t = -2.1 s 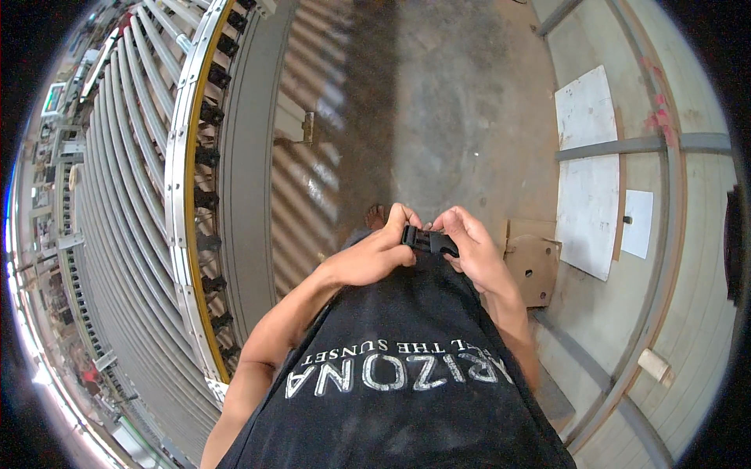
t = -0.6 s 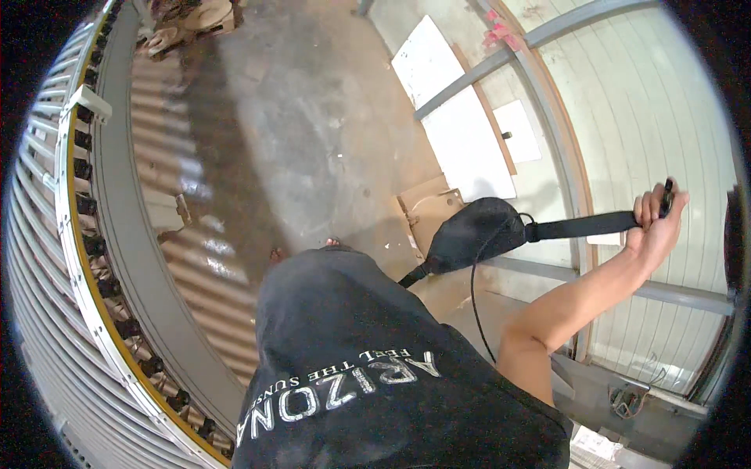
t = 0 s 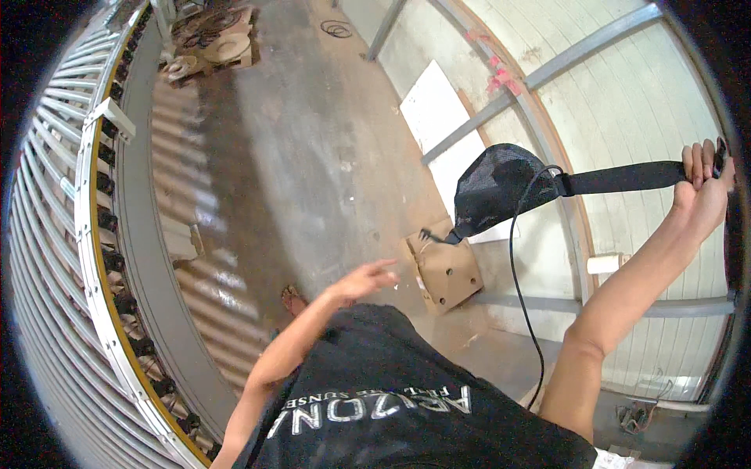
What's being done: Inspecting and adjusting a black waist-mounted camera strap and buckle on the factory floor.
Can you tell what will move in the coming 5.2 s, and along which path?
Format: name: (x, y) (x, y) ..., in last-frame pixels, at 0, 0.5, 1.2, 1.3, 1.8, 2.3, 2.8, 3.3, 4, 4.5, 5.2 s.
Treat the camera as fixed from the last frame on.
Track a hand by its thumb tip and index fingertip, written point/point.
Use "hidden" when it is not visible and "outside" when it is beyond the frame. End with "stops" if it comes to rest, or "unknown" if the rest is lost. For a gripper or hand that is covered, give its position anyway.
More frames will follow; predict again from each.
black waist pouch with buckle strap: (502, 188) (466, 197) (375, 260) (376, 254) (372, 289) (338, 270) (274, 255) (284, 147) (323, 28) outside outside
left hand: (388, 275)/(389, 265) (322, 301)/(323, 301) (249, 248)/(239, 229) (275, 228)/(267, 215) (335, 220)/(342, 204) (314, 219)/(322, 198) (235, 171)/(264, 139) (285, 109)/(296, 117) (302, 35)/(301, 32) outside outside

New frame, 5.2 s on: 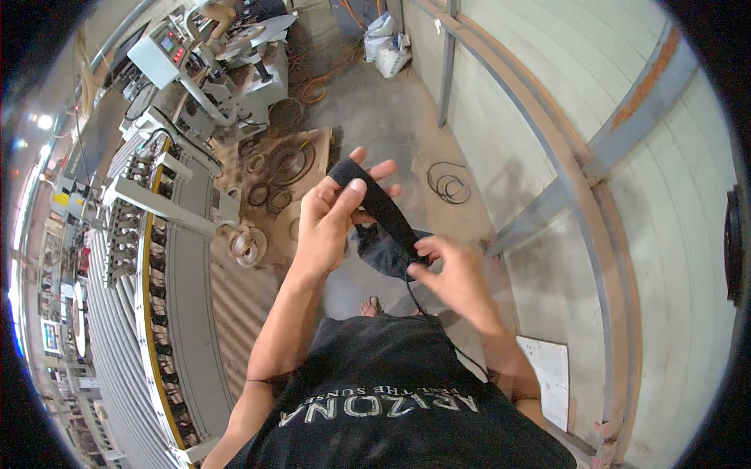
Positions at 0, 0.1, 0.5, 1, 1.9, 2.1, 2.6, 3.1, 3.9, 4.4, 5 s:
black waist pouch with buckle strap: (385, 252) (379, 241) (348, 225) (328, 235) (328, 264) (319, 264) (336, 245) (348, 241) (377, 257) (356, 255) (360, 256)
left hand: (360, 183)/(362, 155) (365, 178)/(361, 141) (331, 168)/(323, 127) (285, 192)/(282, 151) (242, 224)/(231, 195) (273, 222)/(250, 187) (313, 224)/(309, 210) (245, 191)/(266, 173) (376, 234)/(342, 183) (324, 201)/(314, 181) (299, 190)/(318, 176)
right hand: (421, 258)/(428, 240) (411, 259)/(421, 235) (387, 227)/(397, 204) (369, 246)/(380, 227) (327, 247)/(329, 217) (318, 247)/(320, 216) (351, 194)/(356, 169) (387, 214)/(383, 185) (378, 211)/(391, 194) (384, 209)/(385, 198) (399, 220)/(404, 226)

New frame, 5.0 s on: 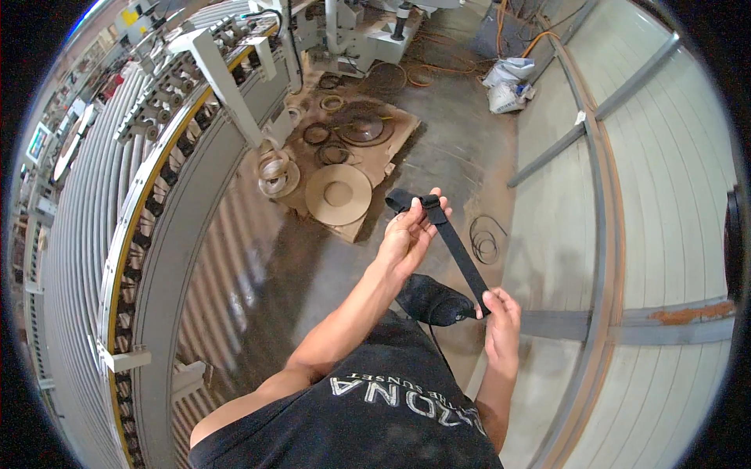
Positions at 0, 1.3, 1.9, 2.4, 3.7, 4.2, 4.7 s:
black waist pouch with buckle strap: (432, 300) (421, 277) (438, 275) (425, 294) (446, 283) (448, 292) (435, 268)
left hand: (414, 197)/(436, 194) (424, 192)/(430, 170) (484, 211)/(479, 159) (483, 252)/(487, 230) (461, 282)/(470, 260) (459, 288)/(462, 249) (424, 249)/(442, 220)
right hand: (486, 293)/(484, 299) (490, 320)/(477, 326) (501, 261)/(494, 251) (493, 225)/(509, 206) (495, 300)/(521, 260) (475, 286)/(485, 258) (532, 277)/(537, 254)

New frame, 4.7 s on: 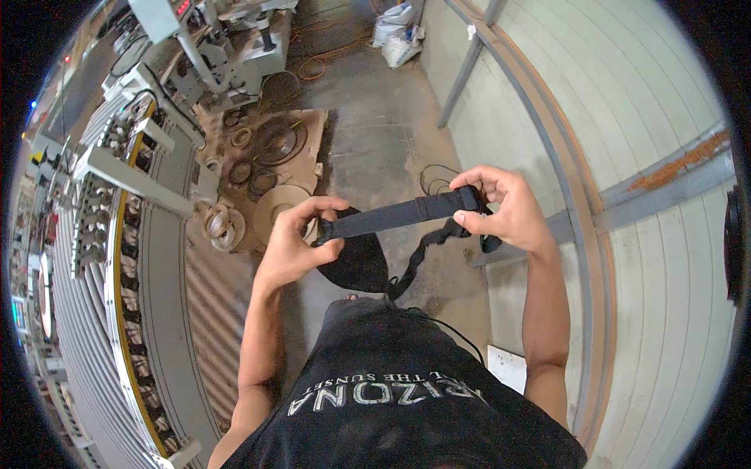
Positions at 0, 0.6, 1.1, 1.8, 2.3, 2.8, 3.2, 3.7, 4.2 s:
black waist pouch with buckle strap: (354, 258) (371, 286) (379, 283) (369, 289) (369, 295) (368, 288) (362, 294) stops
left hand: (339, 244)/(344, 208) (384, 244)/(392, 225) (369, 225)/(372, 224) (365, 237)/(369, 229) (386, 258)/(383, 234) (380, 245)/(376, 226) (375, 263)/(370, 241) (345, 260)/(344, 243) (377, 291)/(375, 260)
right hand: (460, 219)/(456, 192) (423, 241)/(412, 203) (445, 271)/(434, 215) (447, 261)/(443, 233) (438, 254)/(429, 232) (403, 258)/(409, 230) (413, 270)/(413, 244) (404, 289)/(410, 257) (391, 289)/(396, 264)

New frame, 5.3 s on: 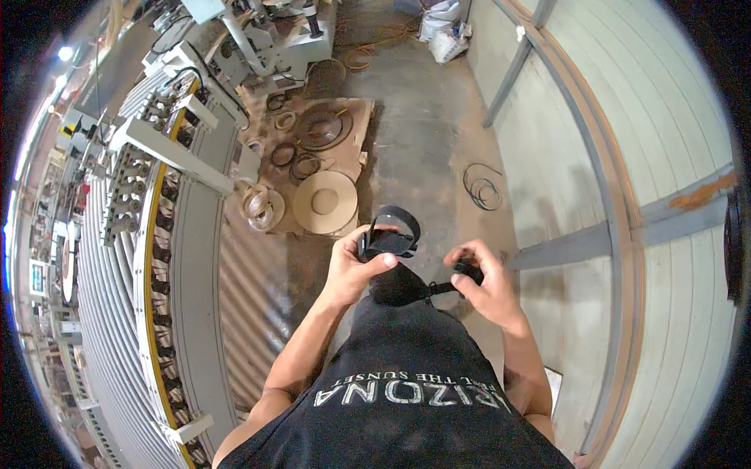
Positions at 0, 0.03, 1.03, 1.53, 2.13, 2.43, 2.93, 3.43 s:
black waist pouch with buckle strap: (397, 285) (395, 285) (352, 256) (381, 170) (415, 81) (415, 50) (403, 25) (398, 21)
left hand: (395, 260)/(392, 231) (396, 258)/(393, 230) (372, 231)/(371, 201) (395, 156)/(389, 135) (418, 79)/(409, 77) (417, 47)/(412, 46) (397, 24)/(393, 22) (390, 20)/(385, 21)
right hand: (448, 278)/(453, 258) (452, 275)/(457, 256) (406, 224)/(410, 192) (395, 173)/(401, 154) (435, 79)/(437, 76) (436, 52)/(438, 49) (430, 25)/(429, 21) (423, 20)/(422, 17)

